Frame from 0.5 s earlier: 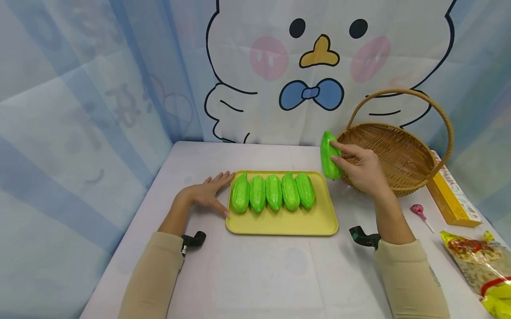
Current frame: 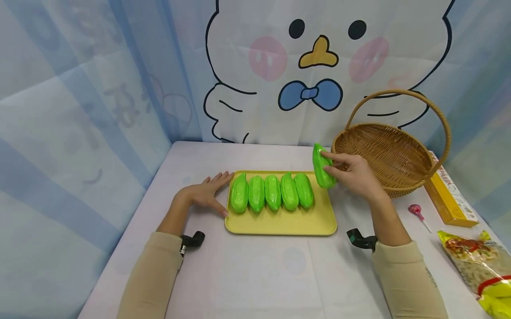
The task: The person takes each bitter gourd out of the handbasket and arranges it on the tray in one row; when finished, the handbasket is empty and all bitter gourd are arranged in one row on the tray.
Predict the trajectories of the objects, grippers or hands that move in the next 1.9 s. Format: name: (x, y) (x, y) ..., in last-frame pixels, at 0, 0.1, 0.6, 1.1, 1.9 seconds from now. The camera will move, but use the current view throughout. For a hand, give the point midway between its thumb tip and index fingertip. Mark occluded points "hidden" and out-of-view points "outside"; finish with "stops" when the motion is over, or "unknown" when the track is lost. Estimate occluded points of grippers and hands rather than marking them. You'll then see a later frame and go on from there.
green bitter gourd: (323, 167) (322, 168) (319, 176) (322, 184) (322, 190)
right hand: (323, 161) (322, 164) (317, 171) (317, 177) (317, 182)

